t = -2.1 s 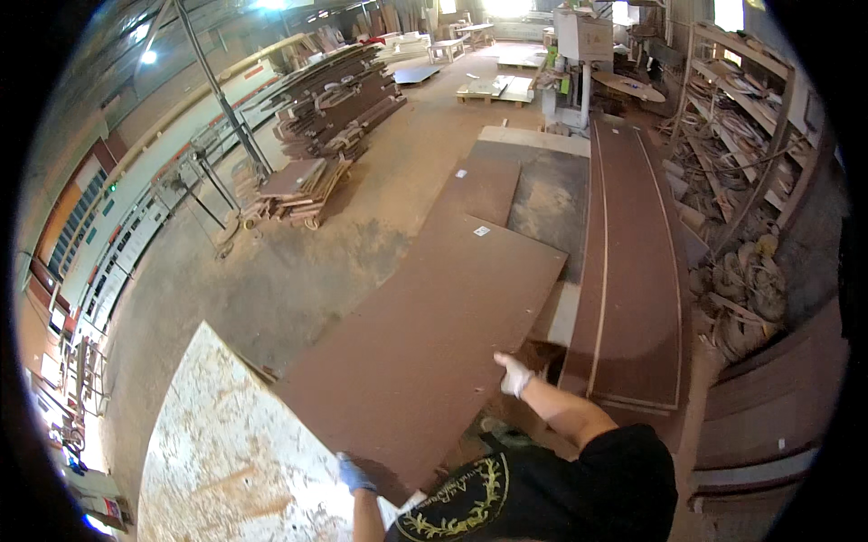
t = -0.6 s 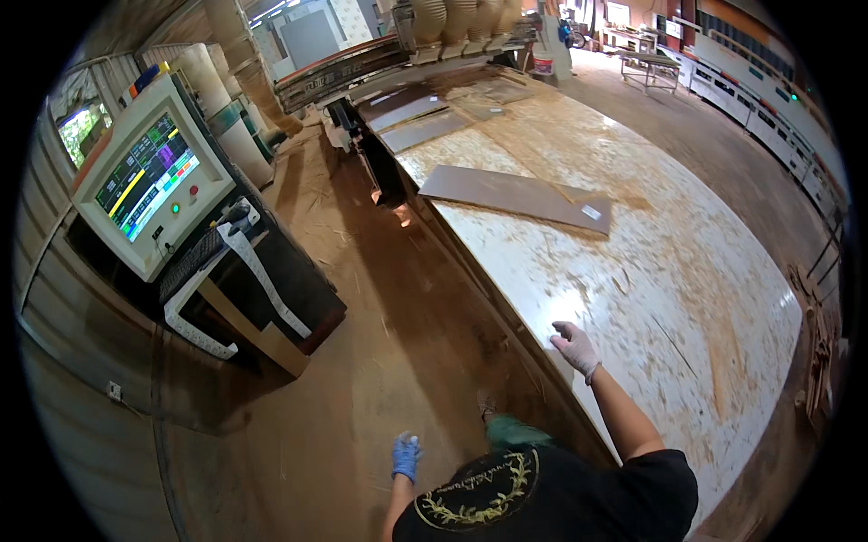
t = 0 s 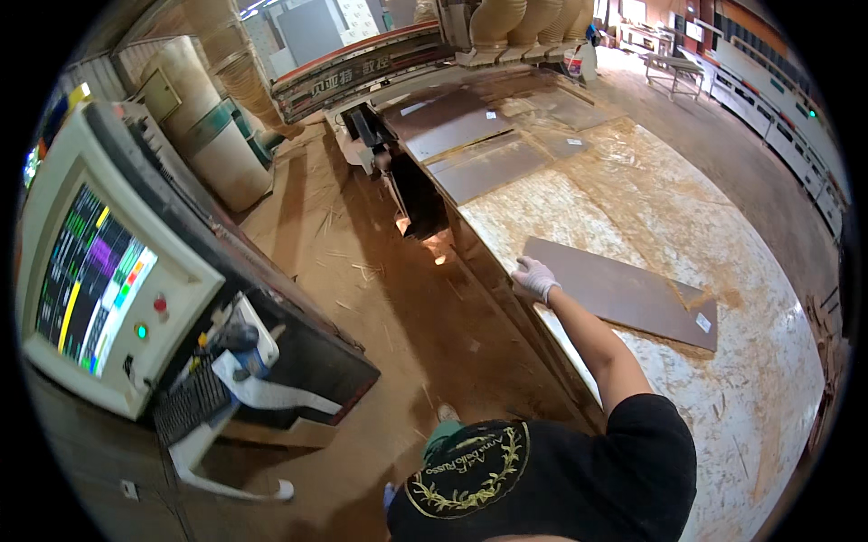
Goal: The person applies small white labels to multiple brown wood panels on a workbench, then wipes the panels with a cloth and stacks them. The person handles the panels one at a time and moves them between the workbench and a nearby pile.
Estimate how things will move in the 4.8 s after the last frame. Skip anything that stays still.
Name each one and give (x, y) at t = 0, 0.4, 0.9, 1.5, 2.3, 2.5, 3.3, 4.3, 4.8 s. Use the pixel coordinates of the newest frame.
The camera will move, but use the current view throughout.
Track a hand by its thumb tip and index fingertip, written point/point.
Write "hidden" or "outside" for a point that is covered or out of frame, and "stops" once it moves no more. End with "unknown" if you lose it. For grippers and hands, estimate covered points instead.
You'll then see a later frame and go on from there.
square brown wood panel: (448, 125) (448, 125) (445, 131) (464, 141) (604, 206) (621, 208) (590, 198) stops
square brown wood panel: (567, 108) (567, 108) (567, 108) (567, 108) (567, 108) (567, 108) (562, 109) (618, 101) (643, 203)
left hand: (390, 477)/(394, 480) (347, 322)/(352, 322) (335, 303)/(336, 306) (408, 159)/(414, 166) (559, 237)/(556, 247) (562, 213)/(567, 218) (520, 107)/(513, 100) (587, 144)/(588, 153) (560, 205)/(564, 203)
right hand: (515, 273)/(520, 259) (481, 184)/(483, 189) (474, 146)/(481, 158) (485, 153)/(489, 164) (672, 277)/(669, 280) (695, 260)/(697, 263) (574, 136)/(585, 134) (631, 59)/(632, 57) (663, 241)/(678, 250)

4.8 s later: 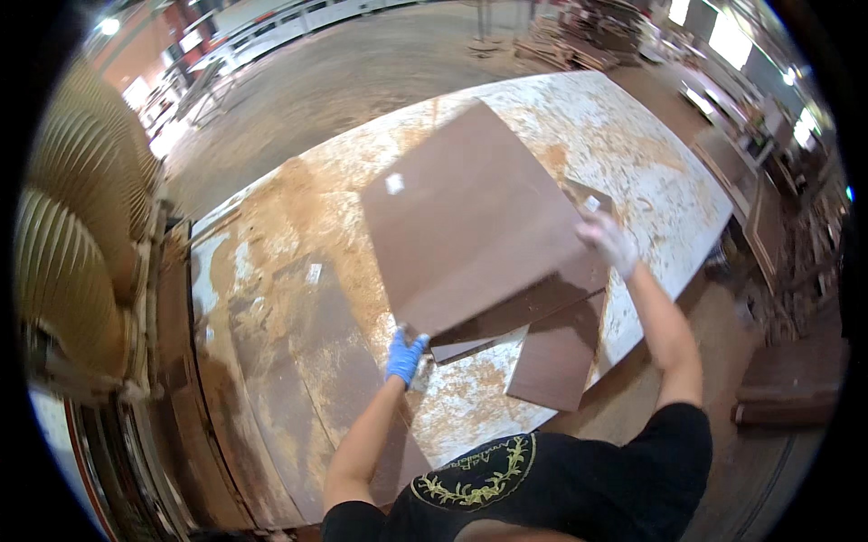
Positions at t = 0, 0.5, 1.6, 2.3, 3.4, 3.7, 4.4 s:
narrow brown wood panel: (564, 339) (556, 362) (650, 281) (615, 283) (570, 235) stops
square brown wood panel: (468, 220) (504, 262) (510, 262) (483, 265) stops
narrow brown wood panel: (346, 373) (346, 373) (346, 373) (346, 373) (371, 365) (359, 353) (540, 281)
narrow brown wood panel: (285, 400) (285, 400) (285, 400) (285, 400) (320, 403) (312, 392) (310, 394)
left hand: (424, 336)/(405, 325) (472, 412)/(447, 387) (502, 321)/(518, 319) (610, 369)/(589, 351) (337, 480)/(326, 476) (335, 466)/(310, 445) (303, 509)/(282, 470)
right hand: (577, 231)/(574, 213) (578, 362)/(596, 344) (694, 375)/(707, 372) (653, 372)/(647, 359) (426, 420)/(428, 409) (401, 415)/(405, 390) (599, 321)/(608, 294)

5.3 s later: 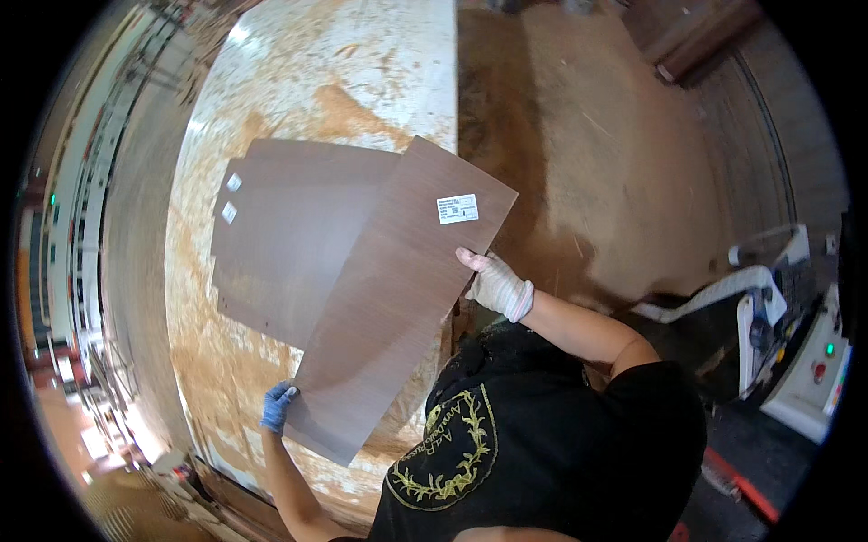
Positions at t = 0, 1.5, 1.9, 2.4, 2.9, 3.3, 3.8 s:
narrow brown wood panel: (393, 298) (321, 256) (314, 216) (319, 206) (319, 206) (319, 206) hidden
narrow brown wood panel: (347, 524) (347, 524) (347, 524) (347, 503) (322, 498) (334, 459) (326, 292)
left hand: (296, 389)/(296, 386) (375, 314)/(365, 308) (406, 514)/(407, 531) (426, 504)/(424, 504) (388, 475)/(389, 466) (365, 431)/(369, 410) (392, 310)/(385, 295)
right hand: (461, 248)/(454, 240) (465, 250)/(461, 227) (439, 207)/(440, 221) (412, 477)/(409, 465) (365, 483)/(355, 465) (398, 437)/(382, 411) (512, 203)/(502, 188)

